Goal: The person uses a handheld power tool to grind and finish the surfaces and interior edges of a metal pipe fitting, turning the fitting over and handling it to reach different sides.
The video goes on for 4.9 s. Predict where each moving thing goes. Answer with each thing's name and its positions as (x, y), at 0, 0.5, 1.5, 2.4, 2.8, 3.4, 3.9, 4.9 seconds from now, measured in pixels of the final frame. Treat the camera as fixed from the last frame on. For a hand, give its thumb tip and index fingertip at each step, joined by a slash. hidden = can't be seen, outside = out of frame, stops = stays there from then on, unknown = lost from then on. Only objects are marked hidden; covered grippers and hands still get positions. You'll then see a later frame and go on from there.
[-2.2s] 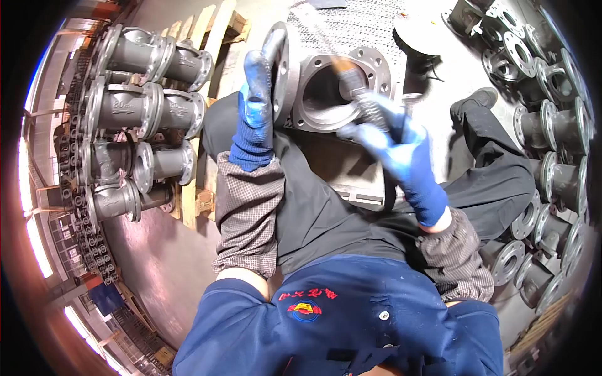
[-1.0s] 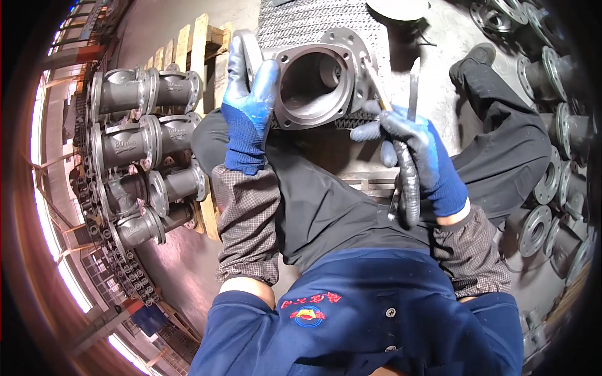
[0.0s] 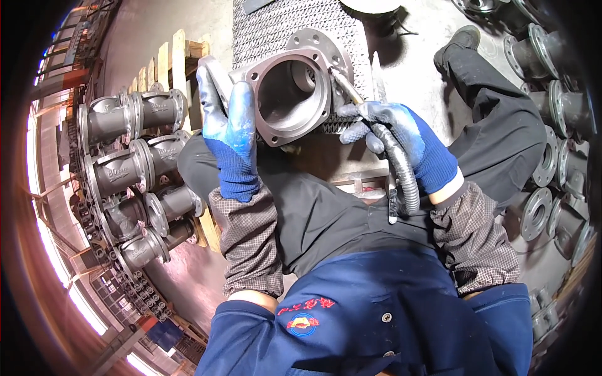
pencil die grinder with hose: (378, 130) (379, 125) (368, 133) (372, 135) (370, 133) (375, 132) (366, 138) (365, 134)
flat metal scraper blade: (382, 108) (382, 100) (380, 127) (385, 129) (383, 130) (385, 130) (378, 134) (375, 134)
left hand: (247, 85)/(204, 65) (238, 89)/(218, 69) (239, 90)/(202, 71) (236, 97)/(224, 77) (238, 95)/(222, 72) (232, 97)/(224, 77) (233, 95)/(222, 74) (236, 95)/(231, 75)
right hand: (374, 104)/(347, 112) (372, 97)/(347, 111) (362, 111)/(341, 121) (366, 117)/(347, 124) (365, 112)/(344, 119) (370, 115)/(346, 119) (361, 119)/(340, 125) (360, 121)/(338, 122)

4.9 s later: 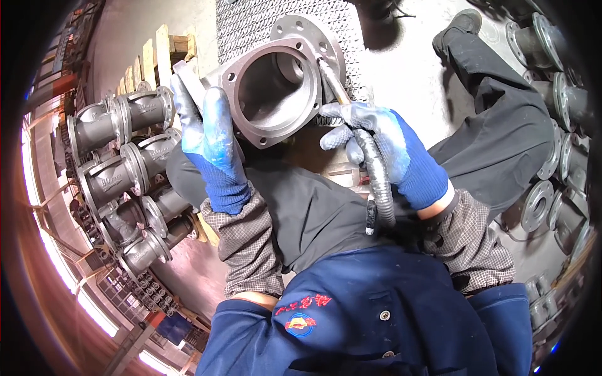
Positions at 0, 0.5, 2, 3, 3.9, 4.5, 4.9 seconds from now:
grey flanged metal pipe fitting: (266, 87) (263, 86) (256, 80) (259, 85) (279, 79) (276, 62) (267, 109)
pencil die grinder with hose: (359, 132) (367, 131) (347, 101) (324, 67) (342, 4) (347, 2) (288, 8)
flat metal scraper blade: (371, 132) (380, 131) (367, 123) (342, 50) (362, 7) outside (310, 12)
left hand: (216, 98)/(209, 78) (215, 98)/(193, 75) (211, 102)/(189, 75) (208, 99)/(190, 73) (211, 63)/(218, 64) (220, 67)/(215, 53) (224, 118)/(228, 120)
right hand: (354, 119)/(330, 118) (357, 117)/(337, 116) (342, 81)/(318, 92) (300, 83)/(304, 69) (311, 12)/(324, 7) (328, 3)/(329, 7) (278, 33)/(280, 17)

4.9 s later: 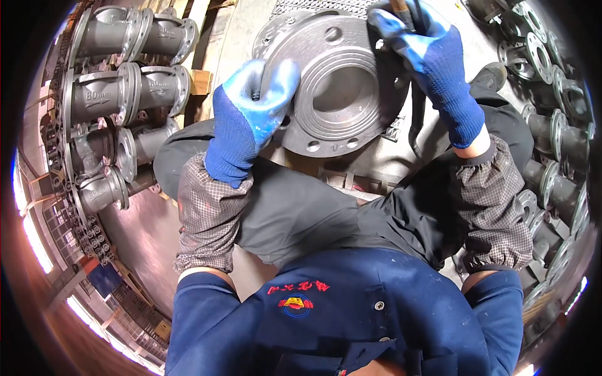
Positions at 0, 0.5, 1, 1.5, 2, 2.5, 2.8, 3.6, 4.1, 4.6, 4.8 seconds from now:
grey flanged metal pipe fitting: (334, 85) (314, 65) (350, 72) (344, 74) (307, 75) (307, 78) (300, 89) (317, 81) (311, 65) (316, 37) (317, 39)
pencil die grinder with hose: (403, 13) (386, 51) (436, 58) (430, 56) (386, 58) (386, 56) (384, 66) (401, 74) (388, 103) (392, 73) (378, 92)
flat metal scraper blade: (419, 28) (401, 69) (459, 58) (453, 49) (399, 37) (399, 37) (401, 58) (419, 61) (404, 70) (410, 35) (396, 57)
left hand: (286, 71)/(283, 75) (336, 96)/(328, 96) (230, 48)/(249, 43) (257, 51)/(287, 43) (226, 58)/(248, 50) (222, 71)/(237, 54) (239, 93)/(227, 63) (278, 91)/(255, 38) (252, 41)/(256, 10) (255, 20)/outside (262, 39)/(270, 7)
right hand: (385, 26)/(386, 14) (377, 80)/(390, 47) (434, 59)/(431, 45) (427, 49)/(419, 44) (377, 38)/(375, 46) (380, 41)/(375, 47) (384, 67)/(375, 63) (396, 71)/(392, 67) (391, 69)/(382, 73) (393, 40)/(388, 39) (380, 58)/(371, 58)

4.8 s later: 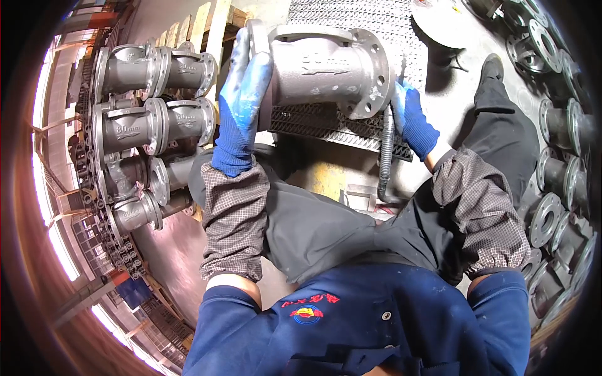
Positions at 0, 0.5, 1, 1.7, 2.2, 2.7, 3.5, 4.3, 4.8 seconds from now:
grey flanged metal pipe fitting: (322, 70) (320, 94) (324, 104) (330, 95) (317, 79) (365, 70) (362, 88) (362, 94) (366, 91)
pencil die grinder with hose: (389, 113) (396, 107) (396, 122) (406, 109) (385, 115) (323, 105) (310, 131) (486, 120) (413, 126)
flat metal scraper blade: (403, 75) (410, 62) (415, 72) (434, 55) (423, 64) (336, 56) (344, 187) (489, 107) (455, 85)
left hand: (268, 80)/(269, 50) (245, 90)/(241, 61) (274, 104)/(260, 71) (285, 66)/(262, 35) (260, 46)/(264, 23) (258, 56)/(293, 44) (269, 79)/(304, 69) (282, 65)/(293, 54) (300, 74)/(312, 69)
right hand: (387, 79)/(379, 79) (391, 78)/(385, 65) (393, 97)/(385, 82) (407, 84)/(406, 59) (383, 90)/(370, 79) (321, 99)/(305, 82) (317, 89)/(285, 133) (474, 99)/(465, 102) (452, 89)/(457, 93)

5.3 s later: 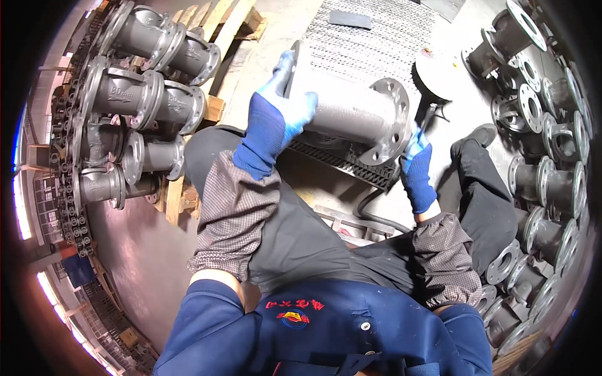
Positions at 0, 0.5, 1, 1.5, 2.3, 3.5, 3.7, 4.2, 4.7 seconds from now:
grey flanged metal pipe fitting: (346, 110) (329, 125) (326, 132) (296, 145) (335, 109) (304, 97) (317, 99) (387, 145) (390, 149)
flat metal scraper blade: (423, 127) (421, 93) (395, 82) (390, 101) (418, 91) (377, 79) (391, 78) (466, 125) (441, 158)
left hand: (313, 92)/(291, 56) (332, 170)/(371, 148) (275, 130)/(276, 121) (245, 135)/(245, 120) (342, 46)/(351, 41) (274, 63)/(269, 63) (286, 56)/(299, 64) (421, 124)/(412, 105) (428, 123)/(416, 107)
right hand: (406, 131)/(405, 123) (403, 84)/(388, 89) (373, 85)/(365, 94) (358, 116)/(351, 104) (400, 94)/(394, 100) (363, 84)/(360, 76) (378, 96)/(370, 78) (459, 133)/(451, 115) (463, 176)/(449, 152)

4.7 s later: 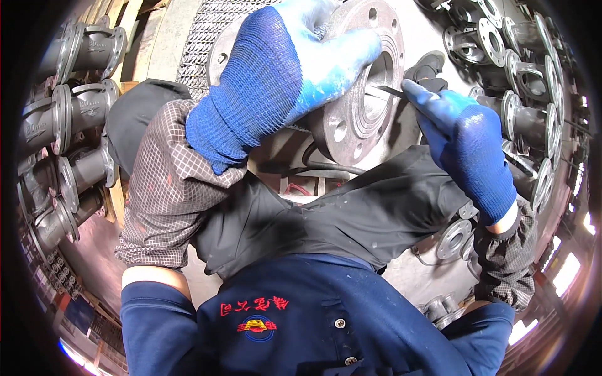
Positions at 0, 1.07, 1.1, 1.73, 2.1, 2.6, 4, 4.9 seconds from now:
grey flanged metal pipe fitting: (329, 89) (318, 95) (321, 95) (322, 97) (321, 97) (322, 101) (299, 92) (223, 91)
flat metal scraper blade: (400, 94) (493, 141) (495, 143) (498, 130) (502, 134) (498, 140) (423, 10) (302, 34)
left hand: (381, 48)/(361, 31) (378, 49)/(360, 26) (378, 50)/(361, 26) (381, 50)/(364, 24) (378, 52)/(361, 19) (382, 55)/(362, 25) (317, 23)/outside (150, 135)/(165, 90)
right hand: (432, 115)/(411, 87) (385, 116)/(386, 104) (384, 118)/(385, 104) (412, 106)/(403, 99) (418, 111)/(407, 99) (400, 114)/(396, 105) (419, 31)/outside (288, 44)/(284, 5)

